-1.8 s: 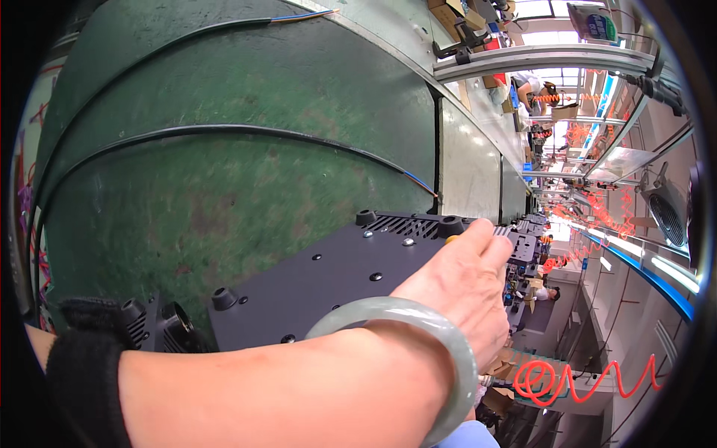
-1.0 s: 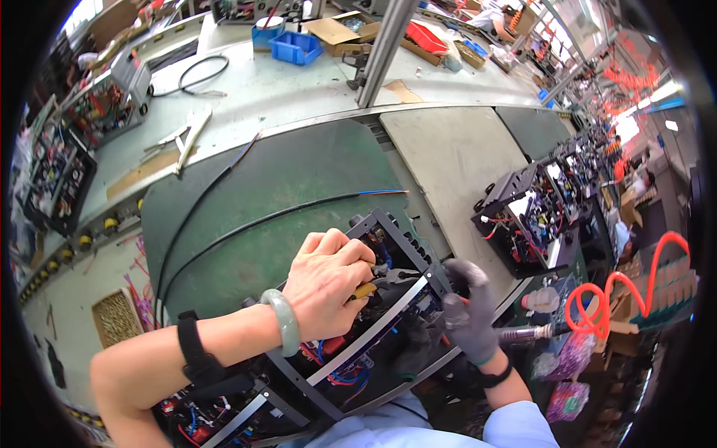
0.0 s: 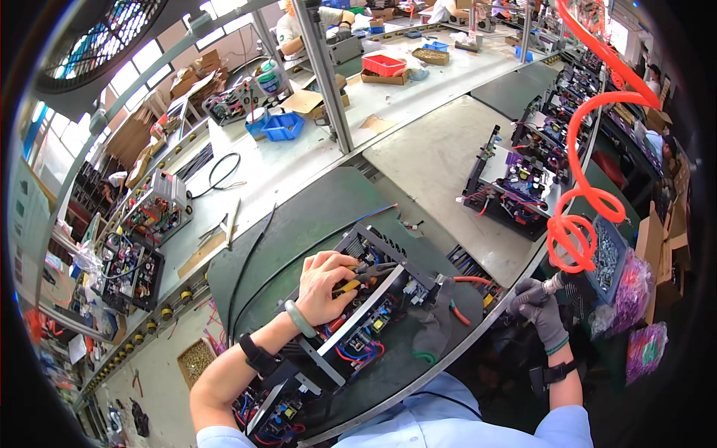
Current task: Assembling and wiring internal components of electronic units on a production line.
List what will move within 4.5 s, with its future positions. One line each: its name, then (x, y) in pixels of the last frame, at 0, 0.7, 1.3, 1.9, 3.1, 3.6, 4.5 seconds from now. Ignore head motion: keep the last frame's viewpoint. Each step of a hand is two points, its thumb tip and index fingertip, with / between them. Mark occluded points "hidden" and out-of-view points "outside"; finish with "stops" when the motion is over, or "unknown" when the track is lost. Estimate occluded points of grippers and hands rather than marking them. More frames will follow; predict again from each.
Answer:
yellow-handled pliers: (361, 278) (364, 277) (367, 277) (369, 277) (370, 277) (371, 276) (386, 267)
pneumatic screwdriver: (540, 293) (595, 220) (462, 164) (431, 163) (409, 177) (419, 177) (488, 276)
left hand: (353, 295)/(351, 281) (358, 293)/(356, 280) (359, 294)/(357, 279) (360, 294)/(359, 280) (361, 294)/(360, 280) (363, 293)/(361, 280) (389, 291)/(371, 284)
right hand: (519, 309)/(523, 288) (607, 229)/(578, 170) (409, 215)/(412, 181) (388, 211)/(392, 183) (377, 221)/(378, 195) (387, 223)/(388, 187) (447, 290)/(456, 262)

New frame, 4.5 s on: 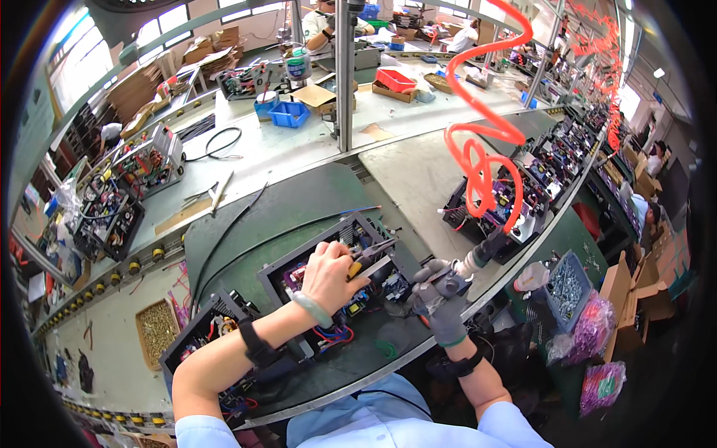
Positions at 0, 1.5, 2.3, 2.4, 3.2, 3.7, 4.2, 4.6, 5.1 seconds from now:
yellow-handled pliers: (365, 256) (241, 348) outside (187, 436) (246, 312) (255, 319) (260, 303) (263, 291) (264, 288)
pneumatic screwdriver: (462, 270) (456, 294) (385, 348) (386, 345) (395, 352) (394, 355) (396, 341) (348, 329) (350, 339)
left hand: (364, 279)/(348, 269) (251, 370)/(257, 367) outside (205, 431)/(199, 431) (253, 334)/(238, 328) (263, 340)/(244, 338) (274, 316)/(257, 323) (282, 309)/(263, 307) (279, 306)/(263, 305)
right hand: (418, 287)/(430, 264) (410, 308)/(424, 274) (343, 370)/(346, 346) (344, 369)/(345, 344) (347, 376)/(349, 350) (346, 375)/(345, 355) (356, 359)/(351, 334) (346, 349)/(347, 327) (341, 358)/(341, 337)

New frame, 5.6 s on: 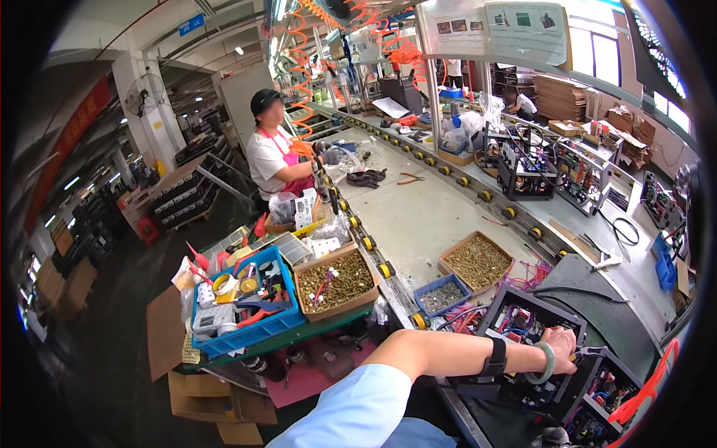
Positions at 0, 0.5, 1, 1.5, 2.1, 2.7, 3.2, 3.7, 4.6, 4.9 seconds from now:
yellow-handled pliers: (579, 353) (579, 354) (576, 352) (583, 352) (580, 354) (468, 221) (433, 245) (411, 259) stops
pneumatic screwdriver: (555, 438) (555, 438) hidden hidden hidden outside hidden hidden hidden hidden
black electronic unit chassis: (599, 403) (599, 403) (599, 403) (599, 403) (599, 403) (599, 403) (599, 403) (599, 403) (604, 407) (586, 377)
green conveyor pallet: (571, 345) (571, 345) (571, 345) (571, 345) (571, 345) (571, 345) (571, 345) (571, 345) (589, 375) (563, 345)
gray work glove with green cuff: hidden hidden hidden hidden hidden hidden outside outside outside (479, 420)
left hand: (567, 373)/(565, 355) (568, 373)/(562, 362) (567, 371)/(564, 356) (568, 367)/(564, 359) (568, 368)/(562, 358) (464, 240)/(456, 239) (401, 230)/(395, 228) outside outside (472, 424)/(478, 417)
right hand: (533, 438)/(549, 429) (536, 437)/(553, 429) (537, 436)/(553, 428) (537, 433)/(553, 425) (535, 435)/(550, 426) outside/(563, 441) unknown

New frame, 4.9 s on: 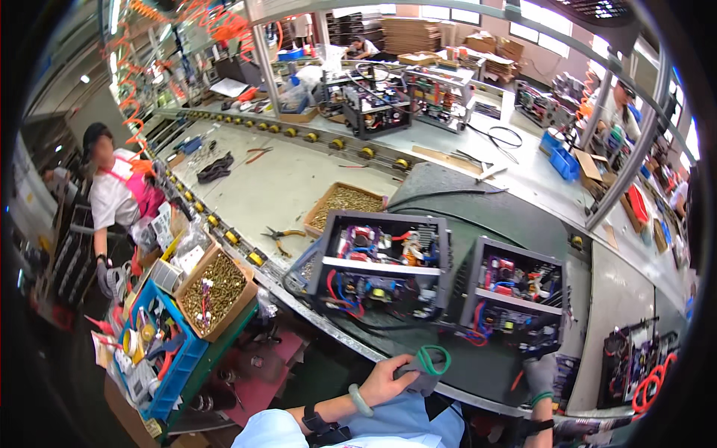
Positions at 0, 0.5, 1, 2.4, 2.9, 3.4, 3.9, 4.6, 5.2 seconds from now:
black electronic unit chassis: (515, 297) (200, 151) stops
green conveyor pallet: (470, 274) (219, 152) stops
gray work glove with green cuff: (423, 368) (405, 370) (433, 347) (402, 336) (407, 331) (424, 327) (429, 313) (421, 319) (407, 302)
left hand: (419, 376)/(421, 366) (395, 379)/(394, 366) (424, 353)/(426, 337) (393, 337)/(385, 330) (418, 358)/(419, 338) (413, 348)/(412, 336) (421, 313)/(437, 302) (450, 308)/(458, 304) (408, 266)/(426, 259)
right hand: (525, 358)/(537, 357) (398, 318)/(404, 293) (491, 321)/(501, 299) (412, 338)/(410, 326) (413, 331)/(412, 324) (428, 321)/(429, 321) (421, 318)/(423, 321) (392, 349)/(398, 342) (424, 329)/(423, 322)

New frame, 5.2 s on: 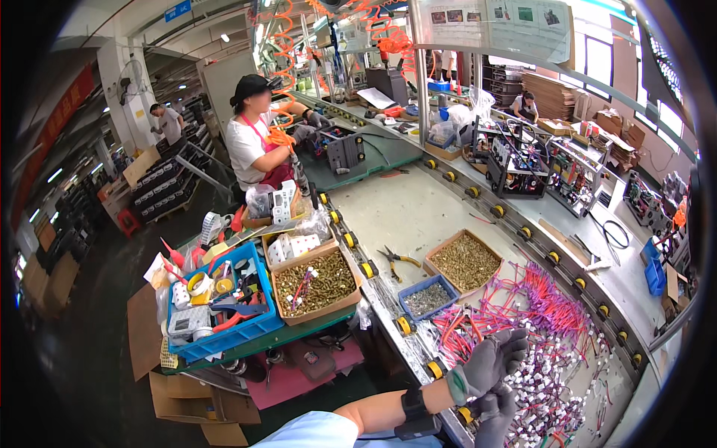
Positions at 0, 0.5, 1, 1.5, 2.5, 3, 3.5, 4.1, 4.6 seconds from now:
left hand: (505, 331)/(522, 330) (480, 322)/(501, 320) (480, 324)/(502, 324) (465, 311)/(507, 308) (400, 234)/(403, 240) (350, 189)/(344, 184) (337, 175)/(335, 170) (429, 192)/(436, 193) (490, 374)/(499, 360)
right hand: (493, 393)/(492, 386) (475, 390)/(488, 383) (485, 393)/(487, 387) (441, 415)/(443, 408) (428, 389)/(433, 373) (399, 389)/(407, 365) (404, 381)/(408, 363) (399, 383)/(404, 356) (496, 396)/(517, 357)

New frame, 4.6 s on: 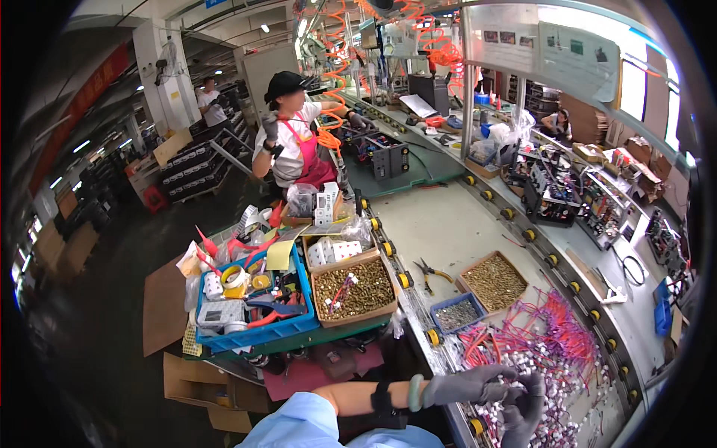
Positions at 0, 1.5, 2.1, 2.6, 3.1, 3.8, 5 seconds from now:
left hand: (508, 390)/(516, 379) (490, 395)/(495, 394) (488, 395)/(497, 399) (481, 393)/(503, 397) (488, 417)/(495, 416) (479, 433)/(487, 426) (481, 446)/(489, 438)
right hand: (510, 411)/(532, 378) (494, 403)/(509, 389) (487, 405)/(503, 385) (485, 409)/(495, 394) (486, 409)/(494, 396) (486, 421)/(492, 407) (475, 436)/(476, 427)

